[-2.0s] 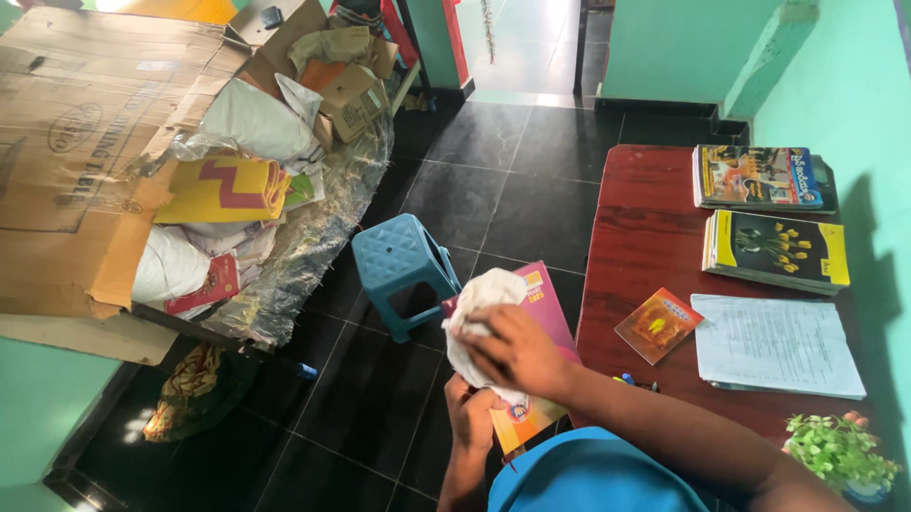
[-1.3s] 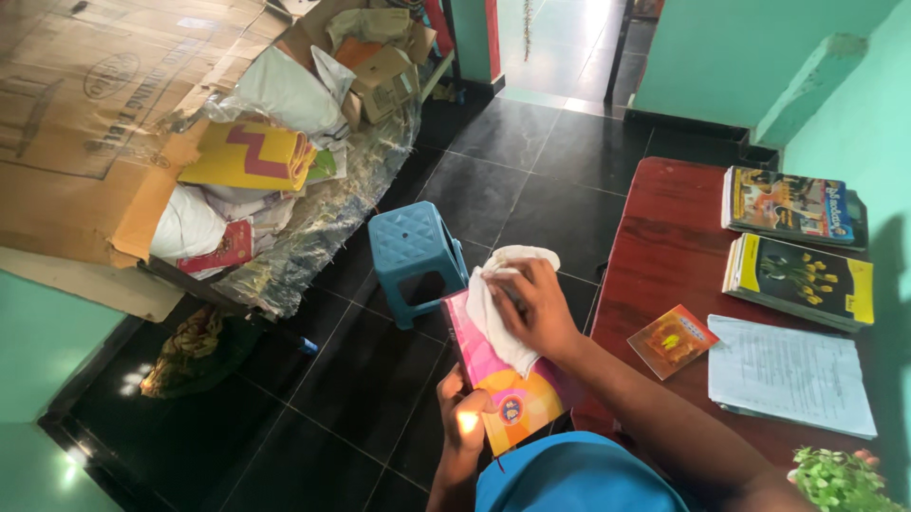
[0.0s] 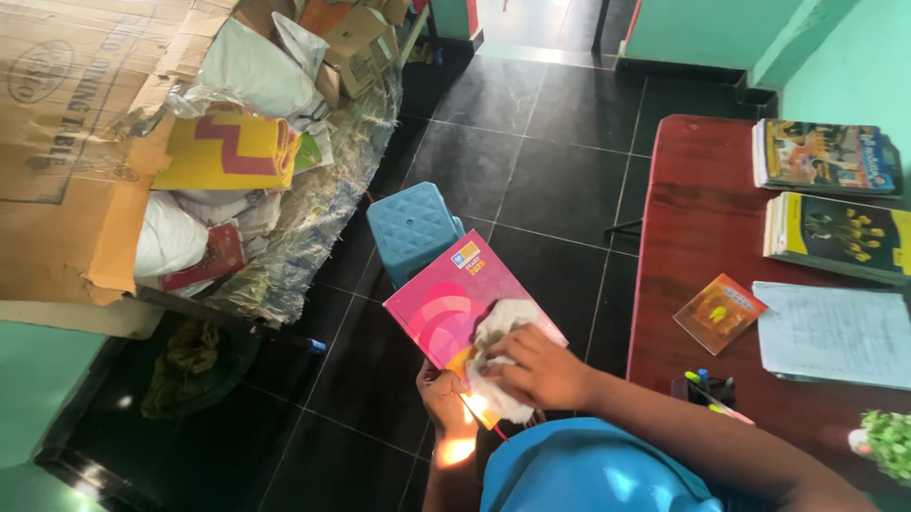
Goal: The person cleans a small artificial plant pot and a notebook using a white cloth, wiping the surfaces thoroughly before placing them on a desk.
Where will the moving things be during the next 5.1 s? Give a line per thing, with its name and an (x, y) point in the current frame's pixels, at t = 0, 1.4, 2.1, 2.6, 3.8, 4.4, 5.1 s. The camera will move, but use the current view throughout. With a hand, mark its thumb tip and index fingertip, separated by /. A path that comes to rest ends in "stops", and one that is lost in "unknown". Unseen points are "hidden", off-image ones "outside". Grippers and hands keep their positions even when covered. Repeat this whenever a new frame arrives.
pink and orange hardcover notebook: (470, 320) (489, 195) (471, 157) (501, 232) (528, 232) (528, 247) (514, 269)
white cloth: (501, 353) (587, 175) (525, 186) (572, 227) (602, 222) (635, 241) (546, 249)
left hand: (459, 380)/(462, 337) (444, 194)/(471, 188) (436, 151)/(453, 151) (477, 240)/(483, 226) (502, 254)/(502, 228) (497, 262)/(498, 239) (502, 280)/(506, 259)
right hand: (499, 383)/(484, 371) (609, 165)/(622, 146) (532, 197)/(540, 180) (585, 228)/(602, 218) (595, 226)/(608, 210) (650, 224)/(669, 215) (541, 247)/(549, 235)

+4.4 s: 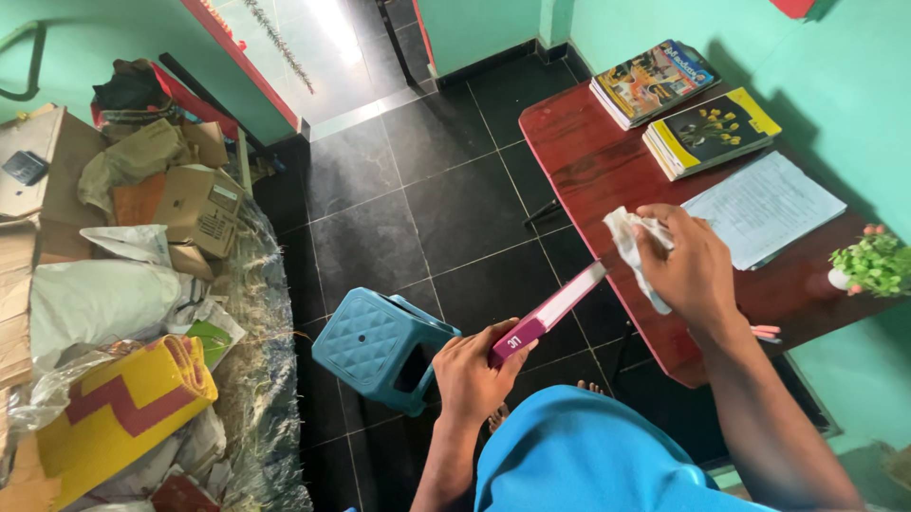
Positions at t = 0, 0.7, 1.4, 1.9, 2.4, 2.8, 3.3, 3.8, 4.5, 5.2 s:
pink and orange hardcover notebook: (548, 313) (539, 335) (545, 329) (535, 346) (528, 357) (528, 355) (553, 342) (534, 356) (536, 346) (542, 335)
white cloth: (633, 250) (569, 306) (590, 291) (555, 301) (554, 310) (568, 307) (606, 292) (572, 313) (578, 287) (594, 314)
left hand: (532, 345)/(516, 324) (536, 352)/(525, 331) (539, 356)/(524, 338) (529, 367)/(525, 341) (536, 366)/(521, 348) (534, 368)/(525, 346) (546, 369)/(529, 350) (536, 378)/(528, 351) (529, 372)/(517, 350) (534, 364)/(513, 356)
right hand: (637, 230)/(644, 212) (565, 307)/(561, 291) (589, 297)/(583, 279) (565, 330)/(554, 308) (566, 346)/(548, 322) (576, 345)/(569, 326) (609, 316)/(602, 297) (574, 352)/(559, 330) (588, 328)/(569, 308) (598, 298)/(596, 284)

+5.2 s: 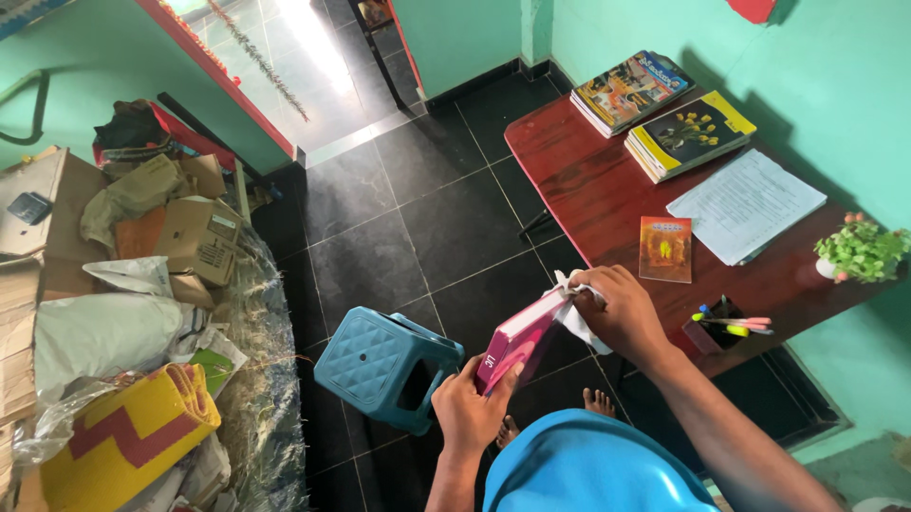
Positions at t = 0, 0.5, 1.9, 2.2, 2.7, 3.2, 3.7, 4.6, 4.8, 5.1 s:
pink and orange hardcover notebook: (525, 337) (519, 357) (515, 363) (507, 360) (505, 350) (514, 363) (512, 370) (507, 350) (503, 350) (482, 338)
white cloth: (575, 313) (547, 316) (525, 320) (519, 307) (541, 288) (525, 311) (512, 324) (556, 293) (558, 295) (555, 313)
left hand: (518, 365)/(499, 359) (517, 378)/(506, 354) (522, 381)/(504, 362) (511, 377)/(492, 361) (506, 367)/(489, 365) (518, 376)/(502, 366) (522, 376)/(505, 362) (508, 368)/(493, 359) (503, 368)/(491, 357) (473, 353)/(464, 338)
right hand: (578, 297)/(575, 283) (546, 334)/(541, 316) (524, 352)/(515, 334) (527, 345)/(511, 324) (537, 302)/(533, 287) (520, 350)/(509, 335) (516, 358)/(503, 342) (551, 288)/(550, 271) (561, 279)/(553, 268) (554, 288)/(545, 279)

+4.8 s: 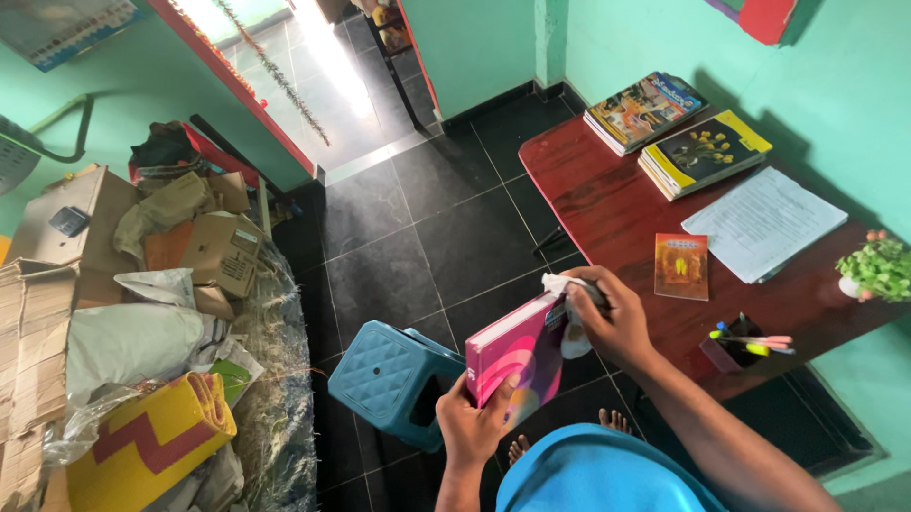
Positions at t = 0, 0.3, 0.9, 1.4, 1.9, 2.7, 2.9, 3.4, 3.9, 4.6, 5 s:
pink and orange hardcover notebook: (515, 358) (495, 345) (451, 331) (461, 314) (472, 311) (492, 329) (489, 329) (466, 318) (473, 305) (477, 312) (485, 344)
white cloth: (571, 306) (568, 323) (563, 347) (508, 362) (505, 366) (547, 287) (540, 288) (505, 373) (562, 318) (472, 354) (497, 246)
left hand: (515, 376)/(504, 365) (485, 360)/(477, 346) (422, 342)/(424, 331) (432, 327)/(455, 310) (447, 333)/(473, 318) (466, 345)/(483, 339) (467, 346)/(483, 338) (442, 333)/(467, 321) (448, 307)/(478, 291) (535, 326)/(551, 310) (510, 315)/(540, 307)
right hand: (574, 290)/(567, 279) (567, 299)/(559, 290) (558, 325)/(551, 316) (520, 374)/(512, 353) (512, 396)/(504, 374) (544, 284)/(543, 267) (540, 295)/(536, 277) (510, 388)/(501, 369) (598, 266)/(591, 264) (498, 394)/(471, 353) (500, 267)/(496, 228)

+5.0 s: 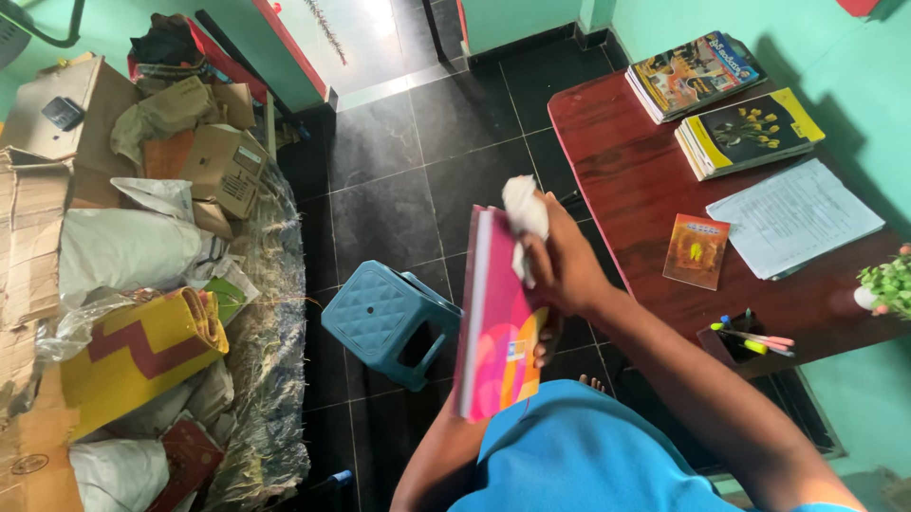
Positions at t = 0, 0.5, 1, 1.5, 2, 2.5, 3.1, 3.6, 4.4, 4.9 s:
pink and orange hardcover notebook: (498, 316) (501, 317) (523, 265) (570, 254) (520, 246) (498, 240) (503, 246) (491, 241) (471, 232) (483, 238)
white cloth: (525, 216) (561, 234) (610, 212) (495, 269) (556, 227) (537, 270) (549, 261) (544, 272) (533, 280) (513, 318)
left hand: (528, 289)/(559, 284) (512, 311)/(556, 343) (487, 296)/(497, 281) (520, 322)/(513, 279) (499, 283)/(503, 272) (450, 275)/(468, 264) (454, 271)/(470, 259) (456, 274)/(471, 262) (444, 277)/(456, 258) (458, 285)/(472, 272)
right hand: (526, 239)/(527, 196) (537, 261)/(535, 221) (589, 200)/(602, 187) (504, 319)/(477, 270) (550, 276)/(546, 219) (551, 309)/(521, 279) (559, 293)/(541, 263) (558, 294)/(543, 268) (555, 297)/(542, 269) (537, 340)/(520, 304)

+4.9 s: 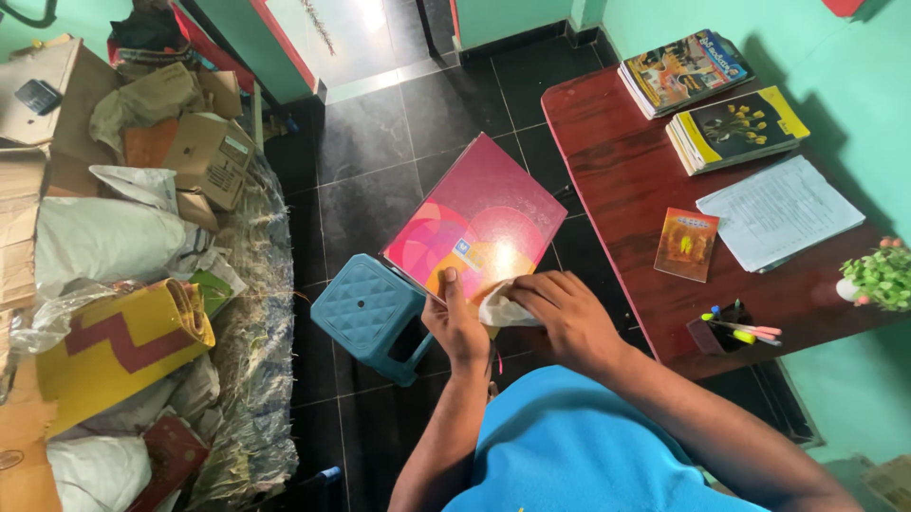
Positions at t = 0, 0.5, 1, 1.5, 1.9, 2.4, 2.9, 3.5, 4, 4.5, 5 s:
pink and orange hardcover notebook: (474, 225) (484, 240) (473, 247) (473, 257) (476, 263) (469, 262) (473, 268) (475, 270) (502, 270) (527, 265) (515, 268)
white cloth: (504, 306) (513, 289) (505, 295) (504, 315) (509, 301) (502, 336) (513, 296) (503, 337) (494, 353) (495, 346) (541, 271)
left hand: (448, 273)/(462, 259) (455, 277)/(467, 265) (447, 281)/(460, 267) (444, 285)/(459, 270) (450, 288)/(464, 273) (440, 292)/(455, 278) (447, 293)/(460, 277) (447, 295)/(461, 282) (453, 294)/(482, 290) (480, 292)/(505, 287) (478, 295)/(493, 289)
right hand: (529, 328)/(512, 291) (530, 308)/(524, 272) (524, 312)/(514, 283) (528, 335)/(514, 307) (528, 317)/(519, 289) (521, 360)/(505, 327) (528, 315)/(522, 287) (511, 361)/(507, 329) (503, 378)/(494, 344) (525, 373)/(501, 341) (550, 288)/(546, 260)

